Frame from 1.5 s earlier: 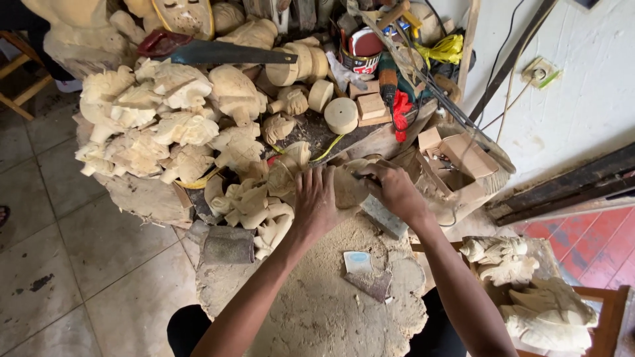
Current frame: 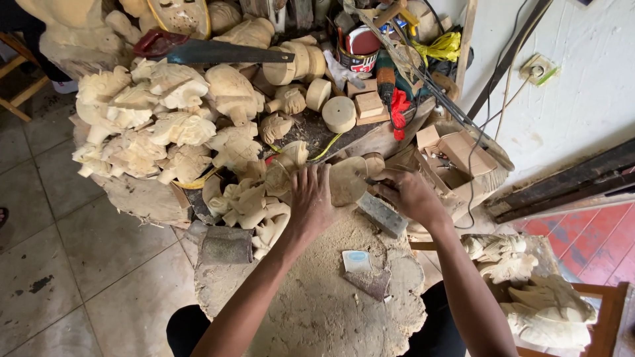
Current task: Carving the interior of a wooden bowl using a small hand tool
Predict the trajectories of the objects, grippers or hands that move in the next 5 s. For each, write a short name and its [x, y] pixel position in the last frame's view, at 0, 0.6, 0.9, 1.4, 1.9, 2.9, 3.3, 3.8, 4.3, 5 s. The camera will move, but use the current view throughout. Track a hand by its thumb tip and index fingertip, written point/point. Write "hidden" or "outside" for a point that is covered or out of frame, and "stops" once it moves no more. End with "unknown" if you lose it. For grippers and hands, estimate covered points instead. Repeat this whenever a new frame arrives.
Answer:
black corded rotary carving tool: [387, 183] [378, 184] [374, 191] [373, 187] [384, 173] [376, 173] [374, 178] [381, 177] [386, 195] [397, 198]
right hand: [377, 193]/[374, 187] [368, 190]/[365, 183] [363, 201]/[358, 193] [359, 193]/[356, 187] [370, 182]/[370, 171] [369, 177]/[367, 173] [367, 181]/[363, 177] [372, 189]/[368, 182] [370, 196]/[366, 196] [387, 196]/[384, 188]

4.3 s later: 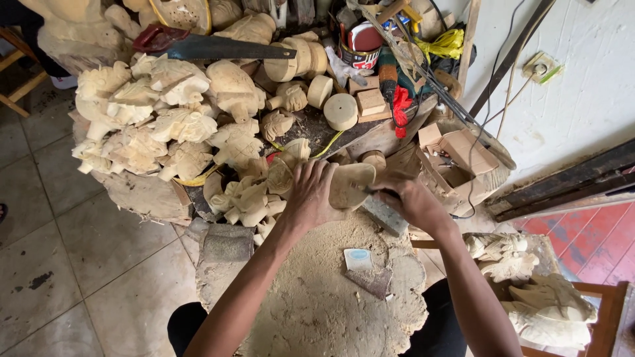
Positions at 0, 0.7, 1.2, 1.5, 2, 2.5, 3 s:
black corded rotary carving tool: [389, 192] [400, 195] [392, 204] [386, 206] stops
right hand: [373, 193]/[368, 193] [390, 193]/[386, 185] [380, 201]/[379, 195] [377, 206]/[376, 204] [382, 207]/[381, 204] [383, 203]/[379, 197] [379, 206]/[375, 202]

